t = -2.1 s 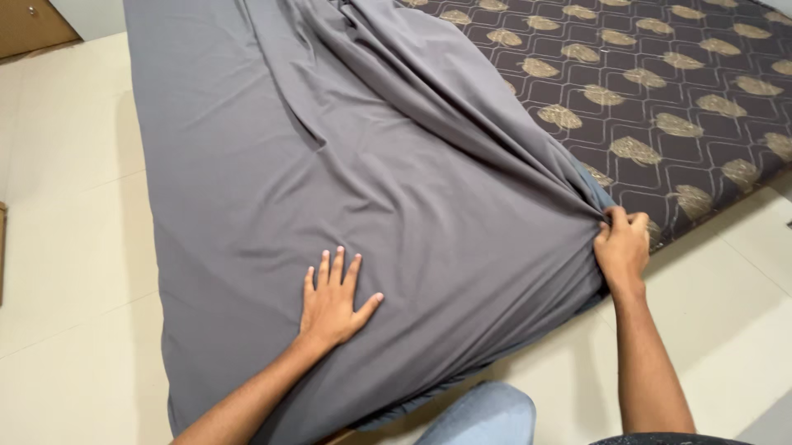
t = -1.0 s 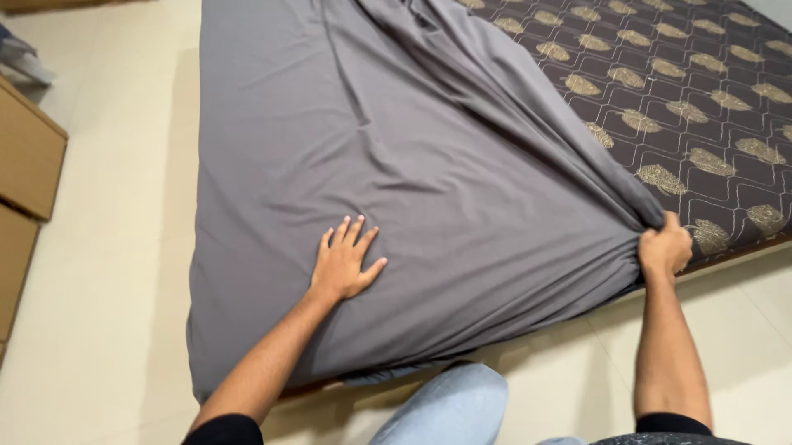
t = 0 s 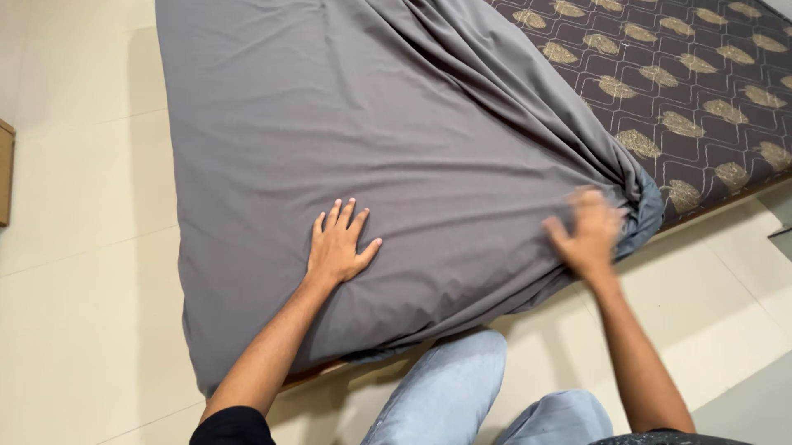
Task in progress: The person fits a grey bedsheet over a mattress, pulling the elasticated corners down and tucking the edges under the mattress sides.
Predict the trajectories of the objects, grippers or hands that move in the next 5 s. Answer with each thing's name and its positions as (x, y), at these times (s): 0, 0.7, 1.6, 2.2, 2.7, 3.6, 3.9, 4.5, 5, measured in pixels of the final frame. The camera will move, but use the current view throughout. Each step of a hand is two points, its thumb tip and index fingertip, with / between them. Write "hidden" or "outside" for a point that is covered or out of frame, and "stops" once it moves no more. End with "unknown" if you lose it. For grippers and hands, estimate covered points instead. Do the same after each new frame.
grey fitted bedsheet: (377, 161) (373, 189) (376, 193) (380, 199) (385, 208) (374, 214) (378, 216) (367, 216) (361, 206)
left hand: (378, 242)/(364, 209) (346, 290)/(341, 273) (365, 377)/(358, 353) (364, 400)/(350, 367) (322, 424)/(302, 395) (245, 427)/(221, 407) (223, 425)/(213, 415) (184, 412)/(186, 408) (206, 357)/(174, 322)
right hand: (547, 222)/(576, 190) (469, 276)/(472, 247) (374, 379)/(401, 330) (371, 398)/(381, 350) (349, 435)/(352, 380) outside/(288, 389) outside/(282, 401) (319, 346)/(325, 302) (432, 271)/(453, 242)

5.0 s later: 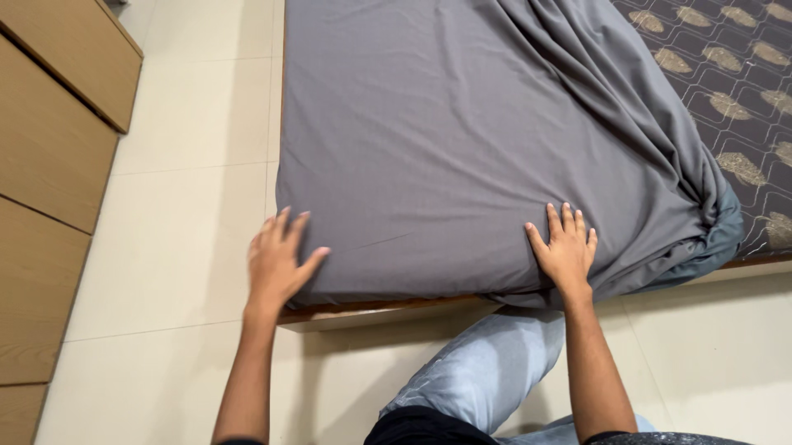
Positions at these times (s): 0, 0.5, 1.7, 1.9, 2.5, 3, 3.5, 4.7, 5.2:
grey fitted bedsheet: (483, 148) (486, 142) (483, 122) (479, 124) (484, 119) (484, 122) (494, 113) (480, 108) (468, 106)
left hand: (326, 249)/(303, 214) (438, 238)/(423, 191) (423, 142)/(398, 111) (427, 147)/(405, 118) (432, 145)/(411, 115) (437, 145)/(415, 116) (439, 144)/(415, 115) (436, 142)/(411, 114) (429, 146)/(406, 114)
right hand: (528, 227)/(553, 205) (432, 229)/(434, 193) (601, 196)/(627, 171) (484, 221)/(501, 180) (539, 212)/(572, 187) (555, 147)/(587, 125) (513, 122)/(532, 93) (479, 177)/(486, 142) (590, 170)/(613, 146)

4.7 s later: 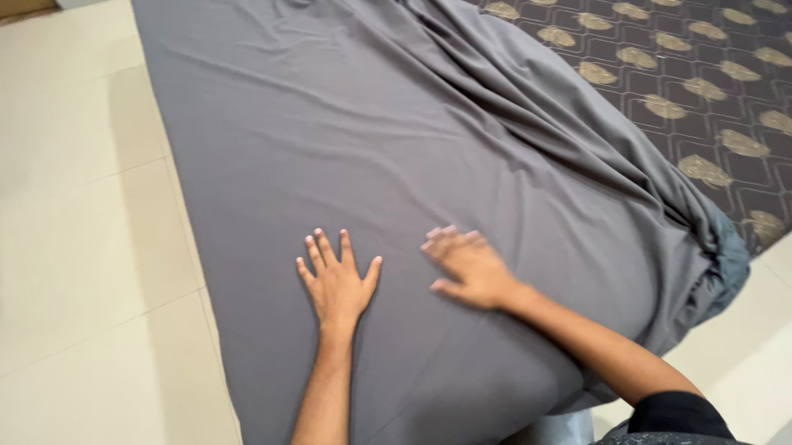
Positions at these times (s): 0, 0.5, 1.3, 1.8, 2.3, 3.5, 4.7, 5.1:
grey fitted bedsheet: (415, 210) (400, 206) (441, 213) (451, 217) (461, 221) (473, 232) (432, 185) (408, 175)
left hand: (377, 259)/(339, 232) (369, 264)/(332, 232) (560, 327)/(527, 270) (558, 349)/(537, 290) (558, 342)/(542, 294) (500, 380)/(532, 347) (542, 244)/(519, 217) (533, 242)/(508, 212)
right hand: (436, 288)/(431, 245) (540, 245)/(552, 213) (535, 229)/(547, 199) (520, 231)/(532, 203) (519, 238)/(528, 210) (582, 334)/(583, 300) (590, 329)/(581, 302) (575, 207)/(581, 214)

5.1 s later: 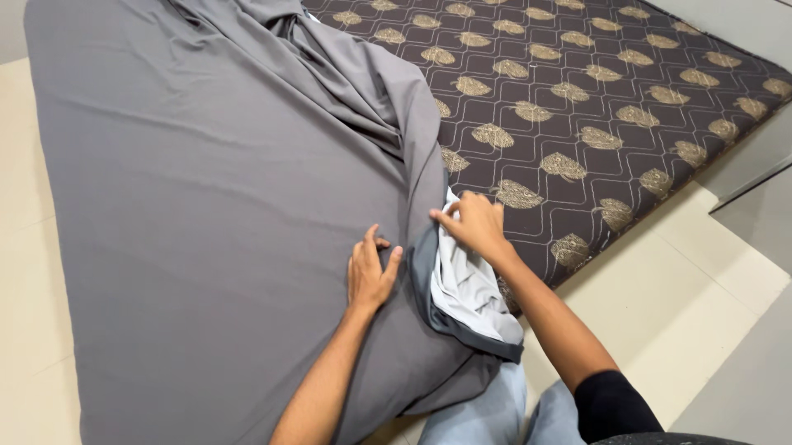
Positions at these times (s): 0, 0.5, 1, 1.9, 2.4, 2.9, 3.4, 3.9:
grey fitted bedsheet: (266, 204) (247, 209) (251, 210) (335, 191) (341, 192) (341, 186) (341, 179) (341, 221)
left hand: (398, 249)/(375, 224) (365, 240)/(335, 224) (365, 244)/(354, 235) (381, 244)/(366, 233) (389, 246)/(373, 234) (396, 252)/(381, 235) (408, 257)/(392, 239) (421, 238)/(399, 213)
right hand: (433, 210)/(447, 215) (370, 253)/(369, 243) (383, 200)/(393, 202) (603, 223)/(606, 213) (585, 241)/(591, 222) (585, 200)/(604, 179) (529, 174)/(540, 154) (536, 148)/(543, 140)

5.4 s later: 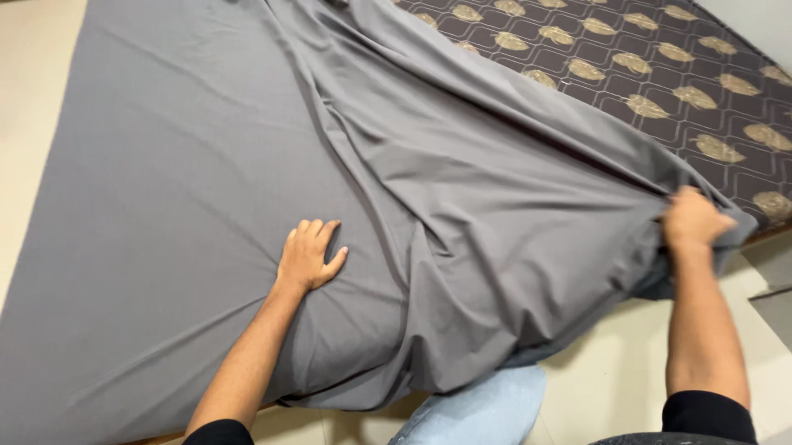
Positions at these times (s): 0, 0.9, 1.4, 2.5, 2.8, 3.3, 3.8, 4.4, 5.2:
grey fitted bedsheet: (346, 210) (349, 219) (336, 227) (332, 247) (328, 242) (321, 249) (321, 251) (326, 248) (319, 242)
left hand: (344, 250)/(335, 222) (336, 260)/(327, 233) (328, 267)/(310, 236) (302, 426)/(303, 409) (304, 417)/(304, 395) (294, 419)/(293, 407) (302, 413)/(293, 398) (297, 439)/(272, 404) (313, 426)/(294, 399)
right hand: (671, 200)/(677, 201) (565, 221)/(587, 198) (583, 219)/(595, 216) (394, 389)/(399, 385) (370, 408)/(384, 371) (357, 444)/(359, 399) (319, 438)/(327, 382) (310, 444)/(298, 400) (354, 418)/(363, 368)

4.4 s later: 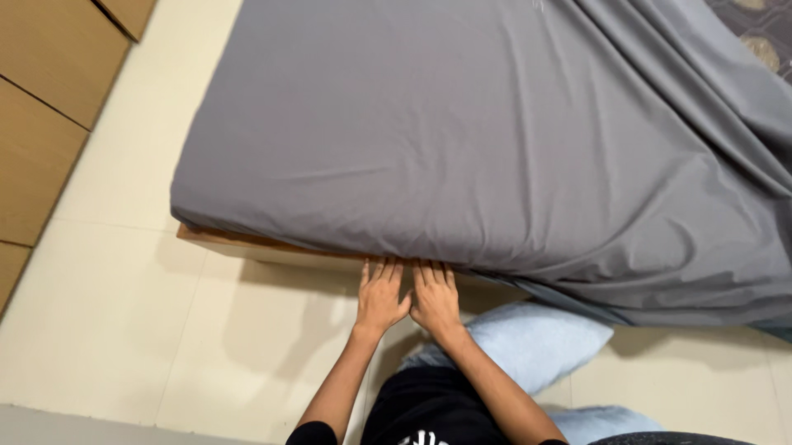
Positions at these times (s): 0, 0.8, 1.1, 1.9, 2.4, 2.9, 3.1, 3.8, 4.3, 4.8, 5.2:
grey fitted bedsheet: (495, 142) (490, 134) (489, 131) (502, 129) (496, 111) (493, 109) (493, 104) (515, 107) (532, 127) (540, 123) (508, 120)
left hand: (411, 293)/(400, 257) (427, 289)/(418, 261) (420, 283)/(417, 269) (408, 185)/(398, 157) (416, 184)/(398, 143) (420, 190)/(400, 145) (422, 187)/(399, 146) (557, 196)/(546, 146) (553, 189)/(543, 143) (552, 185)/(546, 142) (547, 182)/(541, 137)
right hand: (415, 303)/(417, 265) (458, 299)/(481, 264) (457, 302)/(473, 268) (471, 230)/(484, 191) (546, 192)/(583, 165) (662, 189)/(688, 163) (674, 197)/(703, 172) (681, 200)/(710, 173) (677, 197)/(705, 166) (682, 196)/(717, 172) (694, 186)/(708, 180)

